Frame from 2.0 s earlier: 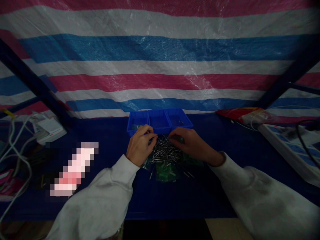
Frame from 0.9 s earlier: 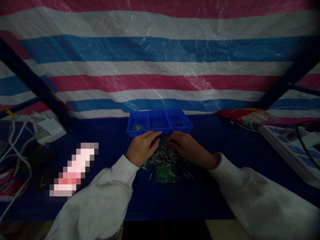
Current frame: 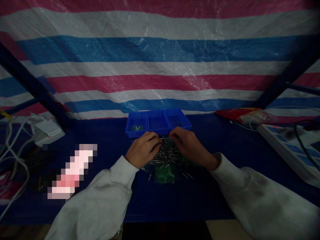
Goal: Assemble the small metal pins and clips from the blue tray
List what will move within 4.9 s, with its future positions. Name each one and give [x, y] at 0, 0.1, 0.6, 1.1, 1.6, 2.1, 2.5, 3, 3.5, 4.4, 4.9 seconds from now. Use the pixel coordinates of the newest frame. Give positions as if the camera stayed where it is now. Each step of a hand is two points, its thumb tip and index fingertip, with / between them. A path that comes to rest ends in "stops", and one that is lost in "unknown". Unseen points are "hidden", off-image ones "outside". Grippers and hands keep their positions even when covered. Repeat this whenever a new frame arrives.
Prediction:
small metal pin: [166, 138] [166, 138] [165, 139] [165, 141] [163, 142] [164, 141] [166, 141] [174, 122] hidden hidden hidden
left hand: [161, 145]/[163, 143] [161, 145]/[165, 142] [161, 143]/[165, 141] [162, 144]/[164, 143] [161, 139]/[165, 136] [161, 142]/[164, 138] [166, 142]/[167, 139] [157, 133]/[157, 128] [153, 133]/[156, 130] [156, 137]/[159, 136] [162, 146]/[166, 147]
right hand: [172, 136]/[170, 140] [171, 137]/[170, 140] [168, 141]/[166, 144] [167, 144]/[167, 148] [164, 145]/[163, 147] [167, 141]/[166, 146] [167, 144]/[164, 145] [176, 127]/[179, 134] [171, 141]/[167, 139] [172, 136]/[167, 137] [169, 137]/[166, 137]

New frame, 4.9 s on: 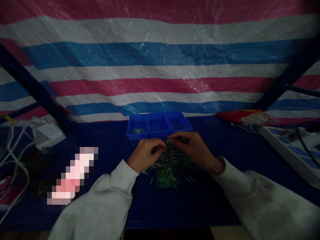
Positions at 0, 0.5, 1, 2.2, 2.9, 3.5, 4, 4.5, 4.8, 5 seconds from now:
left hand: [164, 149]/[167, 150] [162, 143]/[167, 142] [164, 149]/[165, 148] [164, 142]/[164, 142] [164, 141]/[163, 143] [157, 137]/[156, 132] [154, 146]/[163, 145] [164, 152]/[166, 153] stops
right hand: [170, 140]/[167, 140] [168, 145]/[166, 147] [167, 145]/[170, 153] [168, 146]/[163, 144] [171, 142]/[168, 144] [179, 129]/[177, 126] [172, 150]/[167, 148] stops

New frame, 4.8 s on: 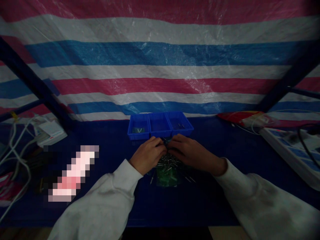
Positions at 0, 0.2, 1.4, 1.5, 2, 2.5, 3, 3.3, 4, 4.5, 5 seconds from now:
small metal pin: hidden hidden [168, 142] [167, 141] [166, 142] [166, 143] [166, 141] [168, 142] [169, 143] [177, 128] hidden
left hand: [166, 151]/[166, 153] [165, 152]/[166, 154] [165, 146]/[166, 141] [163, 144]/[166, 141] [164, 146]/[166, 141] [162, 144]/[166, 144] [164, 144]/[168, 139] [165, 143]/[170, 141] [168, 145]/[170, 144] [160, 138]/[161, 130] [159, 143]/[163, 139]
right hand: [171, 151]/[168, 150] [171, 150]/[169, 149] [170, 144]/[169, 148] [171, 142]/[169, 146] [169, 144]/[167, 146] [167, 147]/[167, 151] [168, 145]/[166, 146] [167, 147]/[168, 153] [169, 148]/[167, 150] [177, 131]/[179, 136] [175, 145]/[173, 143]

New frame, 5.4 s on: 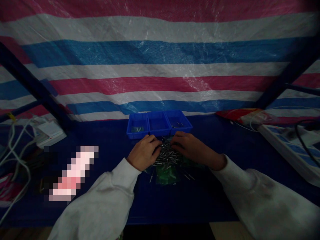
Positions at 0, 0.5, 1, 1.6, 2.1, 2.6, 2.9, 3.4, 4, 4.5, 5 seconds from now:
small metal pin: hidden [170, 138] [167, 140] [166, 143] [165, 140] [167, 142] [165, 142] [165, 141] [179, 120] hidden hidden
left hand: [161, 148]/[163, 146] [163, 147]/[164, 145] [164, 144]/[164, 146] [164, 146]/[165, 141] [162, 143]/[166, 143] [165, 144]/[167, 142] [164, 145]/[165, 144] [163, 143]/[166, 142] [157, 139]/[161, 132] [156, 141]/[160, 138] [158, 145]/[160, 145]
right hand: [173, 146]/[171, 147] [173, 139]/[172, 141] [170, 142]/[169, 143] [168, 147]/[168, 150] [168, 144]/[165, 144] [166, 146]/[166, 148] [167, 146]/[167, 149] [167, 146]/[164, 145] [181, 124]/[182, 129] [169, 151]/[167, 149] [170, 148]/[166, 151]

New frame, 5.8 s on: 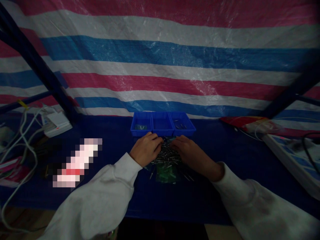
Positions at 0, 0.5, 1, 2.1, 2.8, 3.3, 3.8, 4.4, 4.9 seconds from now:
left hand: [161, 145]/[163, 145] [169, 150]/[166, 146] [167, 145]/[165, 144] [166, 147]/[168, 139] [170, 144]/[170, 143] [167, 140]/[167, 142] [154, 133]/[157, 128] [149, 159]/[147, 149] [148, 163]/[147, 153]
right hand: [177, 146]/[171, 150] [176, 140]/[172, 143] [173, 144]/[169, 145] [173, 143]/[168, 140] [173, 142]/[168, 139] [169, 147]/[168, 150] [182, 126]/[179, 128] [169, 154]/[166, 153] [169, 152]/[167, 152]

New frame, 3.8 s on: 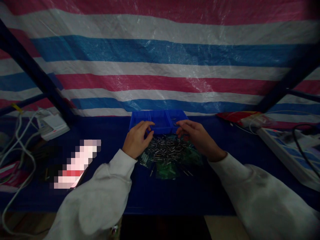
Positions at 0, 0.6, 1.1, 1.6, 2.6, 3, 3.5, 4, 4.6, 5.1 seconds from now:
small clear bag of metal clips: [146, 159] [146, 159] [145, 159] [147, 151] [167, 136] [168, 138] [171, 134] [171, 135] [164, 133] [144, 124]
left hand: [152, 132]/[155, 126] [148, 157]/[146, 148] [148, 161]/[146, 151] [150, 149]/[152, 145] [160, 141]/[166, 134] [162, 139]/[164, 136] [168, 147]/[170, 133] [163, 142]/[170, 132] [162, 138]/[162, 132] [144, 127]/[144, 122]
right hand: [179, 123]/[176, 126] [168, 151]/[165, 150] [168, 149]/[165, 149] [168, 148]/[166, 148] [170, 139]/[171, 143] [167, 143]/[167, 132] [172, 136]/[174, 141] [172, 137]/[178, 140] [170, 138]/[170, 130] [174, 138]/[167, 135]

